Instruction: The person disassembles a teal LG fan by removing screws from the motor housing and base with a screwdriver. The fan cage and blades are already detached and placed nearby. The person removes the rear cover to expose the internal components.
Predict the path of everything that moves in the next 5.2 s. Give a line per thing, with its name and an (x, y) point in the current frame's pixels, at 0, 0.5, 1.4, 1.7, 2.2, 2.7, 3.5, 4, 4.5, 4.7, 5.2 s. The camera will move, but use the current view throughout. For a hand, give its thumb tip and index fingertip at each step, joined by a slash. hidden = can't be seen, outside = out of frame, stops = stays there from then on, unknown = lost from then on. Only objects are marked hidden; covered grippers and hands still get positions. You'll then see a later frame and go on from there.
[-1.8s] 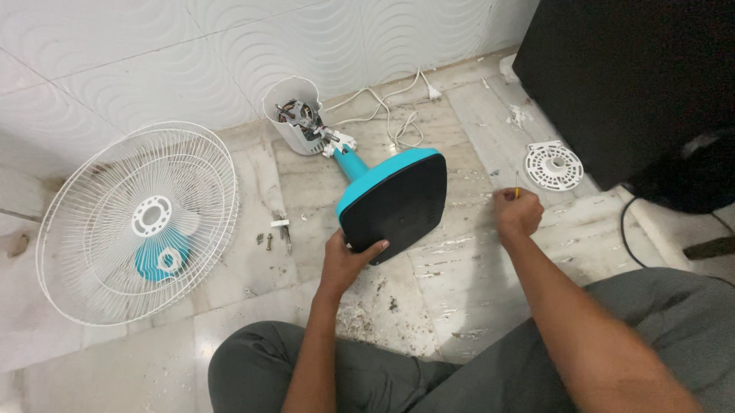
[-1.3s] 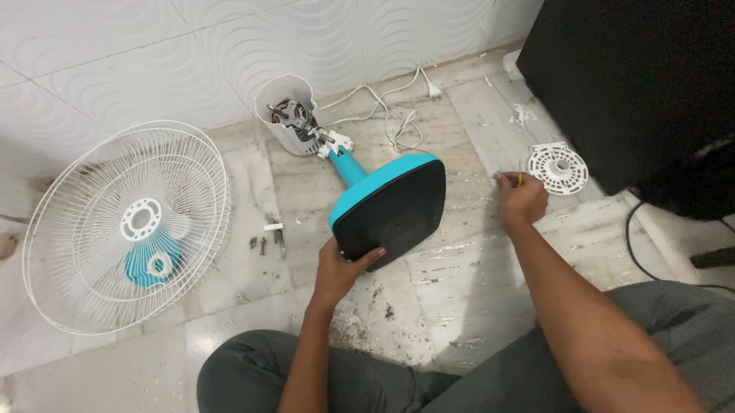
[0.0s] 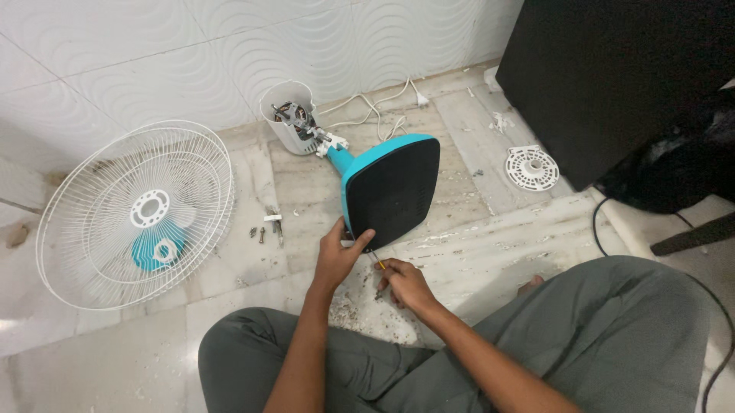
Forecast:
right hand: (388, 270)/(377, 267) (389, 265)/(377, 272) (389, 266)/(380, 267) (389, 266)/(381, 267) (381, 269)/(381, 264) (387, 281)/(380, 264) (379, 265)/(380, 258) (386, 262)/(375, 273) (385, 268)/(381, 253) (388, 275)/(380, 255) (385, 264)/(372, 273)

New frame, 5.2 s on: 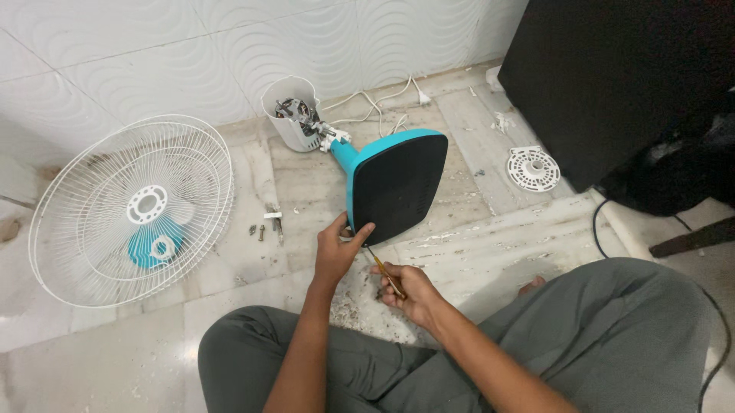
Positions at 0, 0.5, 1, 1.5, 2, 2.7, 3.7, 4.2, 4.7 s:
black base cover plate: (399, 188) (399, 188) (400, 187) (400, 188) (400, 188) (400, 189) (402, 190) (396, 194) (380, 203)
yellow-handled screwdriver: (386, 274) (383, 264) (380, 261) (385, 265) (388, 263) (384, 265) (395, 246) (413, 231) (501, 177)
left hand: (371, 225)/(361, 218) (372, 226)/(363, 216) (374, 226)/(364, 216) (374, 226)/(365, 216) (375, 226)/(365, 216) (375, 226)/(365, 218) (377, 230)/(367, 219) (373, 234)/(362, 223) (365, 241)/(352, 227)
right hand: (386, 264)/(372, 272) (384, 272)/(385, 261) (382, 265)/(375, 272) (380, 265)/(384, 258) (382, 268)/(383, 260) (381, 271)/(387, 275) (377, 254)/(376, 251) (398, 242)/(400, 240) (487, 188)/(490, 184)

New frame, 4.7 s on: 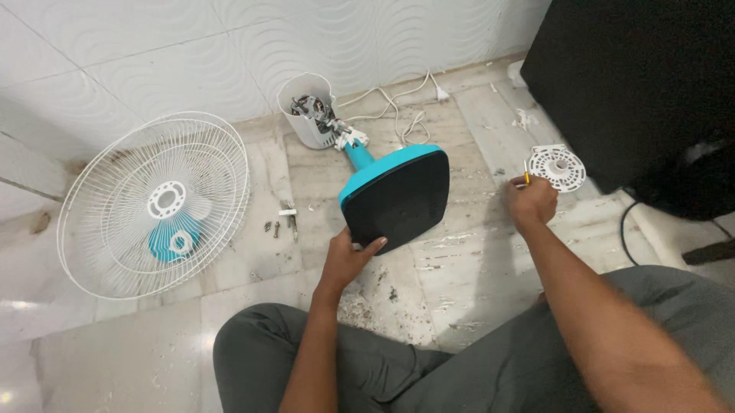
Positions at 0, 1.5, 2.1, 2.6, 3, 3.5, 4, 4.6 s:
black base cover plate: (399, 202) (391, 213) (394, 212) (413, 219) (452, 224) (484, 245) (513, 170) (481, 164)
yellow-handled screwdriver: (526, 177) (452, 147) (469, 157) (480, 164) (488, 168) (547, 185) (571, 167) (541, 170)
left hand: (383, 240)/(370, 226) (371, 215)/(356, 196) (364, 214)/(352, 201) (383, 229)/(374, 224) (422, 253)/(419, 243) (467, 291)/(473, 282) (412, 237)/(400, 228) (366, 216)/(360, 208)
right hand: (511, 188)/(514, 184) (427, 168)/(413, 162) (457, 152)/(442, 153) (473, 185)/(465, 178) (485, 167)/(481, 197) (526, 208)/(524, 189) (547, 165)/(553, 157) (518, 165)/(522, 158)

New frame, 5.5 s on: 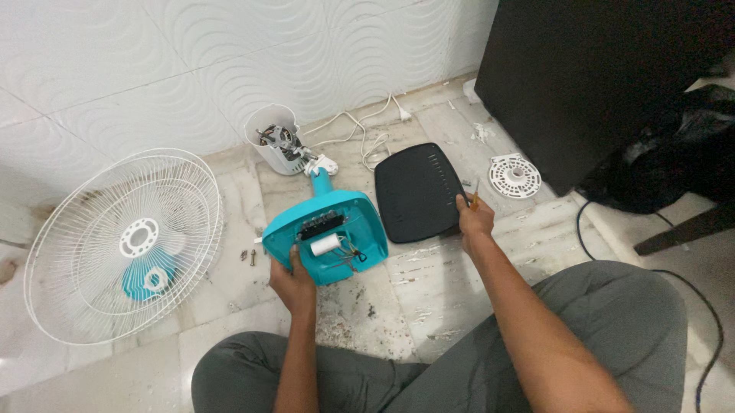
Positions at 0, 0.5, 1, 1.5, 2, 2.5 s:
teal table fan body: (322, 202) (324, 200) (322, 199) (321, 195) (323, 197) (337, 189)
yellow-handled screwdriver: (474, 200) (466, 208) (474, 186) (402, 188) (377, 229) (386, 223)
left hand: (293, 246)/(291, 241) (298, 244)/(296, 239) (297, 243)/(293, 237) (312, 239)/(311, 236) (334, 237)/(301, 209) (369, 213)/(361, 177)
right hand: (459, 195)/(462, 192) (449, 209)/(461, 207) (464, 175)/(468, 178) (384, 190)/(390, 189) (376, 237)/(380, 225) (394, 224)/(382, 223)

